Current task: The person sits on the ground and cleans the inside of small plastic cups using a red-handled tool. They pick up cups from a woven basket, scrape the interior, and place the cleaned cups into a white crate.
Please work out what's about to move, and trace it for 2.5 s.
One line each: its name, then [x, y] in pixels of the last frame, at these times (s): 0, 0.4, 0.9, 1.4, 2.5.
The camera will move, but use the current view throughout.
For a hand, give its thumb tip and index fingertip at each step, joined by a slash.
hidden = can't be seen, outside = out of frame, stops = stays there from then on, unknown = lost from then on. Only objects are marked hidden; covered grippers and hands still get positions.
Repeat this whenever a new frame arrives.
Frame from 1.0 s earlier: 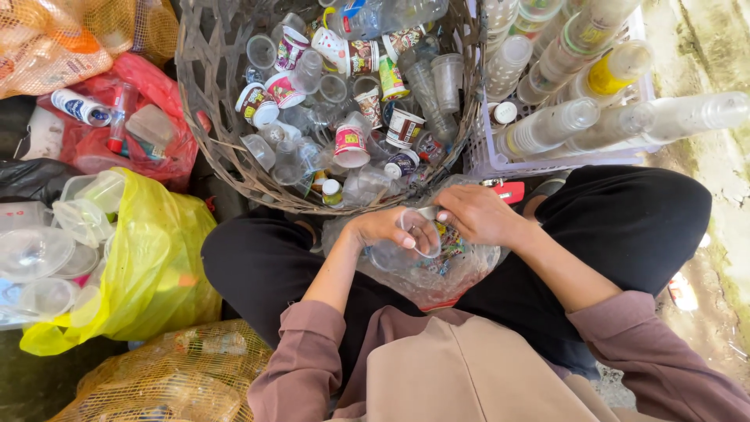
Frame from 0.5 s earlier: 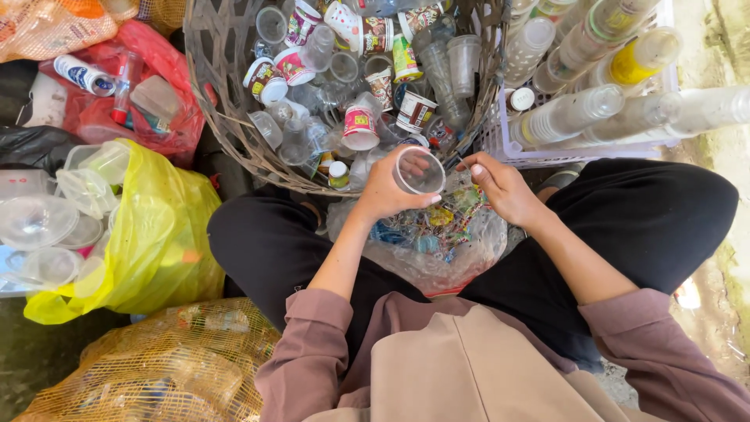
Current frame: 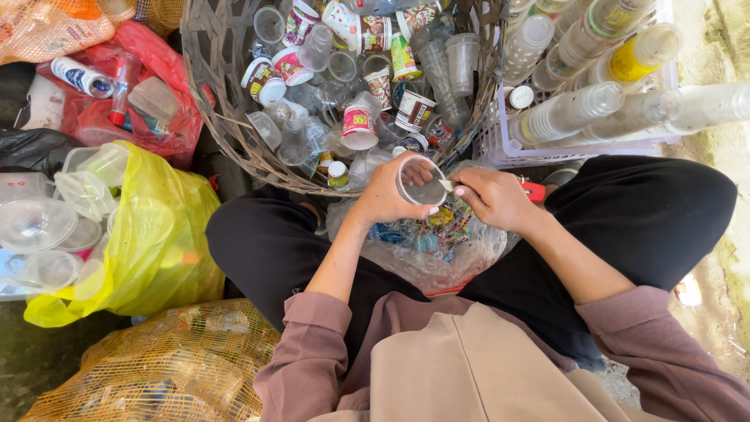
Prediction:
clear plastic cup: [421, 182] [423, 187] [430, 194] [433, 196] [689, 104]
small metal scraping blade: [445, 184] [445, 188] [461, 181] hidden hidden
left hand: [434, 213]/[430, 169] [432, 219]/[433, 177] [434, 225]/[446, 189] [447, 221]/[451, 185] [385, 151]/[380, 138]
right hand: [456, 188]/[454, 184] [456, 193]/[462, 192] [470, 174]/[447, 160] [488, 153]/[467, 148] [672, 116]/[715, 87]

